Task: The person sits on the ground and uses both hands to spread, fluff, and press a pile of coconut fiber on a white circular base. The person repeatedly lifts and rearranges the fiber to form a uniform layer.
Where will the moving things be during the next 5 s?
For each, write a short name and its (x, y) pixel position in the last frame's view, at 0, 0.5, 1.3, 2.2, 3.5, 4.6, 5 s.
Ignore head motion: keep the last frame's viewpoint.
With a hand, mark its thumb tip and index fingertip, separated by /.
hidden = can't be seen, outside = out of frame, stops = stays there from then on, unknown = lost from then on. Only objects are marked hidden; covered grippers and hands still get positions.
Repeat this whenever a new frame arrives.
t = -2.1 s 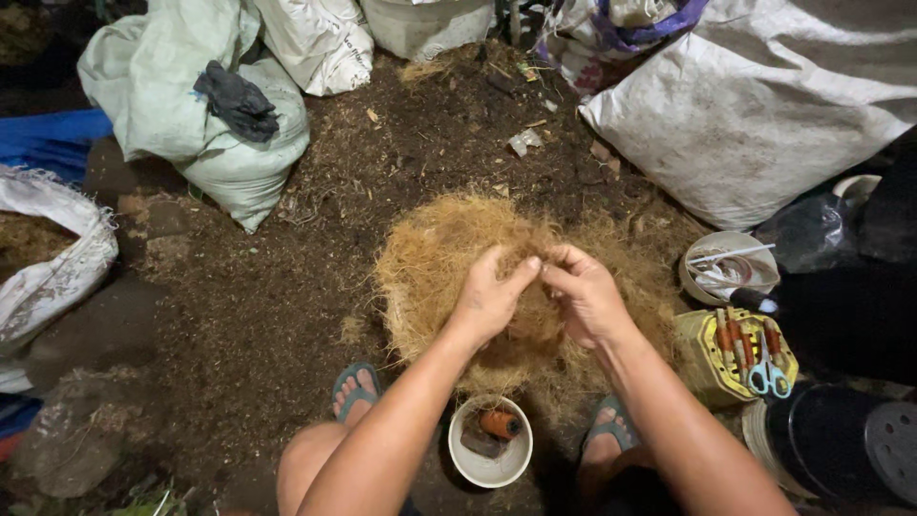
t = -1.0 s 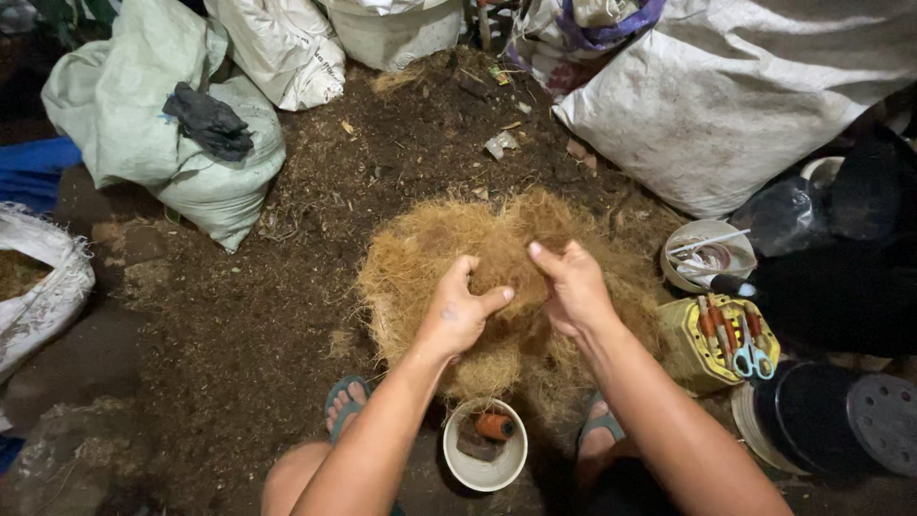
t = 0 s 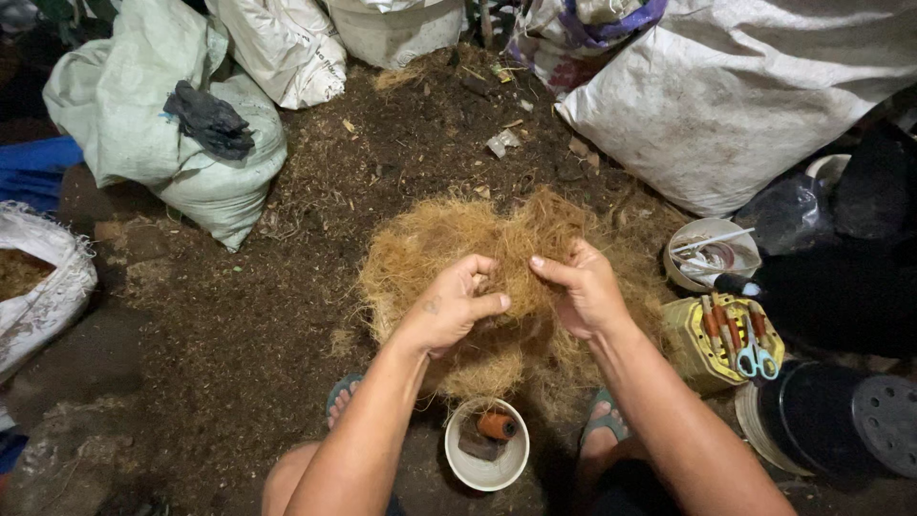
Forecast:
clump of brown coconut fiber: (530, 255) (516, 257) (507, 266) (514, 264) (501, 285) (505, 266) (450, 238)
left hand: (510, 298)/(506, 273) (504, 266)/(492, 264) (494, 268)/(491, 268) (510, 280)/(483, 254) (491, 263)/(486, 259) (504, 298)/(487, 271) (416, 249)/(424, 217)
right hand: (534, 260)/(538, 237) (517, 271)/(512, 250) (521, 269)/(513, 239) (518, 261)/(514, 243) (519, 258)/(514, 259) (518, 286)/(514, 258) (459, 239)/(463, 229)

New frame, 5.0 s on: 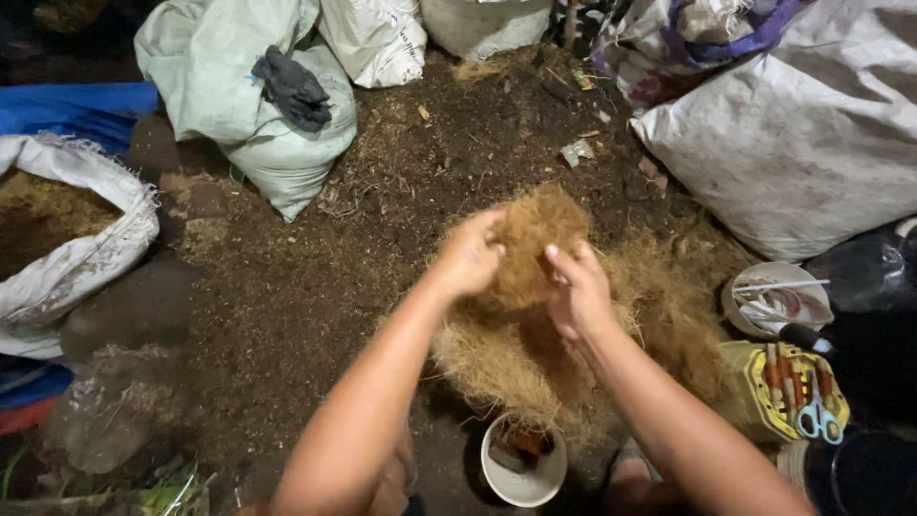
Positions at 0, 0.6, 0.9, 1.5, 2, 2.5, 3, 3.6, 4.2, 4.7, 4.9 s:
clump of brown coconut fiber: (537, 244) (503, 252) (498, 253) (507, 252) (509, 252) (502, 253) (484, 260) stops
left hand: (501, 250)/(511, 218) (468, 244)/(476, 222) (497, 242)/(463, 226) (500, 244)/(466, 225) (483, 257)/(471, 235) (488, 240)/(475, 210) (461, 249)/(446, 264) (468, 244)/(459, 273) (457, 245)/(451, 264) (454, 253)/(454, 248) (458, 260)/(454, 249)
right hand: (549, 246)/(550, 236) (507, 278)/(508, 253) (490, 309)/(485, 271) (499, 308)/(498, 274) (495, 307)/(507, 281) (511, 265)/(509, 240) (487, 297)/(485, 267) (486, 270)/(491, 265) (481, 289)/(485, 293) (485, 282)/(474, 256) (484, 298)/(476, 269)

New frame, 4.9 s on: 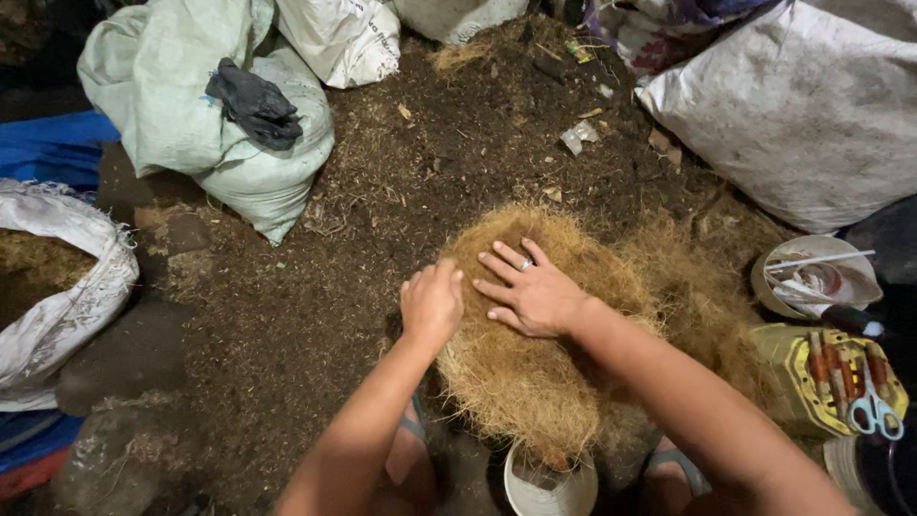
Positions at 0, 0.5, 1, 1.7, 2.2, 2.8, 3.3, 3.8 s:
left hand: (457, 275)/(452, 261) (447, 287)/(437, 259) (493, 287)/(489, 260) (548, 300)/(511, 243) (550, 316)/(517, 252) (571, 321)/(536, 246) (592, 318)/(559, 240) (594, 333)/(563, 250)
right hand: (490, 317)/(478, 283) (490, 317)/(476, 278) (510, 261)/(494, 243) (525, 222)/(545, 206) (533, 226)/(539, 221) (550, 230)/(557, 224) (572, 255)/(572, 255) (590, 267)/(606, 252)

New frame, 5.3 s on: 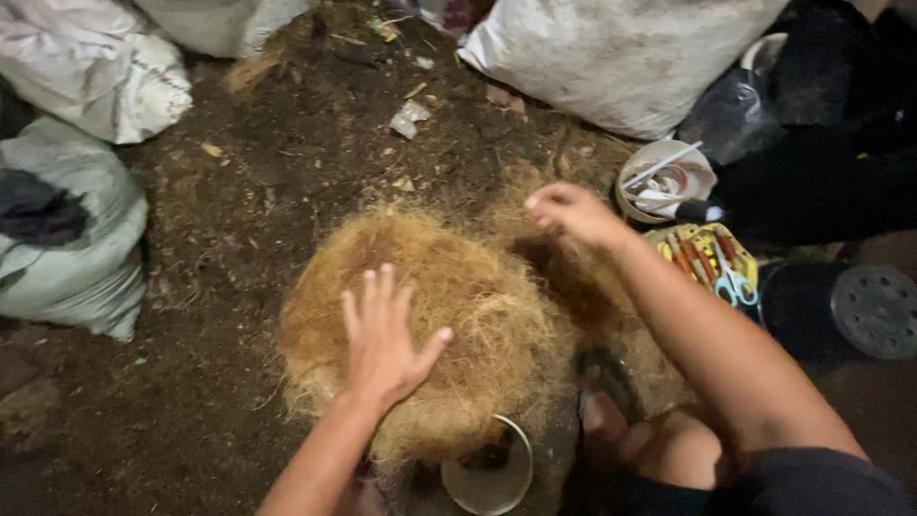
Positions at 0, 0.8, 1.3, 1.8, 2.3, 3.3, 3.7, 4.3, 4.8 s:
clump of grayish-brown coconut fiber: (552, 244) (542, 266) (562, 268) (560, 276) (561, 276) (406, 206) (283, 316) (403, 337) (400, 330)
left hand: (451, 326)/(407, 275) (487, 320)/(446, 282) (581, 306)/(537, 281) (555, 304)/(538, 293) (565, 298)/(540, 294) (373, 220)/(363, 176) (184, 358)/(158, 317) (389, 339)/(381, 328) (353, 319)/(369, 343)
right hand: (537, 208)/(535, 208) (564, 260)/(566, 262) (579, 276)/(573, 272) (570, 262)/(572, 257) (580, 261)/(576, 247) (491, 283)/(445, 262) (459, 239)/(451, 233) (406, 319)/(400, 312) (416, 313)/(415, 304)

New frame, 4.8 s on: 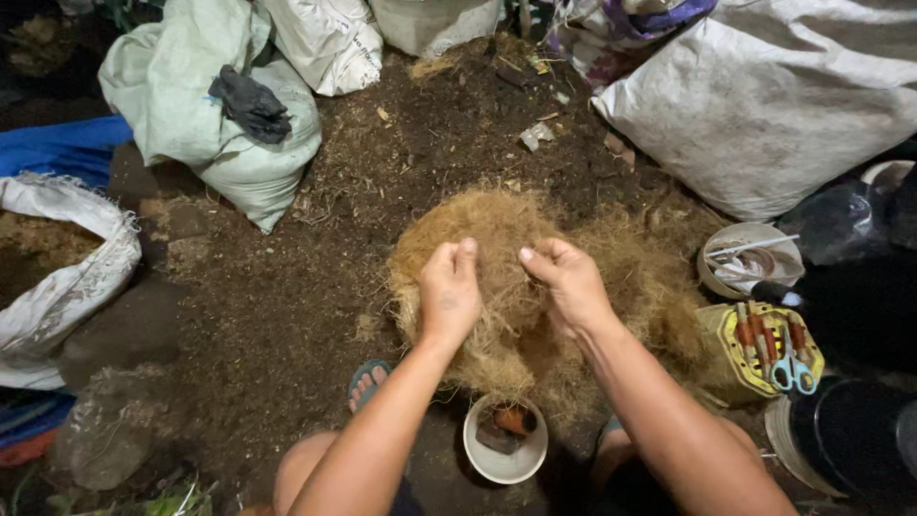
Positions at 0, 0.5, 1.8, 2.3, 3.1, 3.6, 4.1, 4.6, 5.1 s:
clump of grayish-brown coconut fiber: (502, 265) (505, 283) (466, 292) (433, 290) (419, 306) (425, 310) stops
left hand: (471, 243)/(470, 271) (491, 251)/(485, 269) (462, 264)/(445, 251) (429, 289)/(413, 278) (407, 276)/(367, 283) (410, 282)/(403, 290) (416, 287)/(391, 277) (408, 294)/(387, 281) (423, 312)/(393, 303)
right hand: (519, 254)/(519, 251) (511, 261)/(512, 259) (473, 276)/(469, 264) (438, 287)/(443, 284) (431, 312)/(424, 274) (432, 315)/(429, 272) (433, 336)/(429, 286) (430, 339)/(444, 271) (439, 339)/(437, 291)

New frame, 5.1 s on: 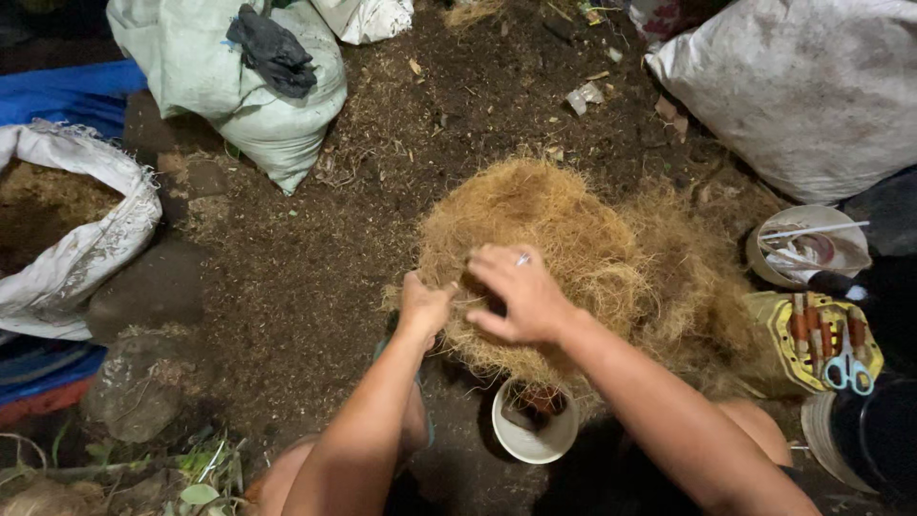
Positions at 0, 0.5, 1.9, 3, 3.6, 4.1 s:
clump of grayish-brown coconut fiber: (458, 284) (464, 280) (467, 263) (454, 259) stops
left hand: (454, 285)/(421, 273) (451, 271)/(415, 260) (436, 231)/(413, 226) (548, 289)/(517, 234) (550, 279)/(524, 216) (568, 294)/(551, 232)
right hand: (473, 317)/(471, 264) (478, 356)/(479, 276) (476, 263)/(478, 219) (508, 215)/(494, 203) (560, 239)/(548, 203) (664, 209)/(674, 191)

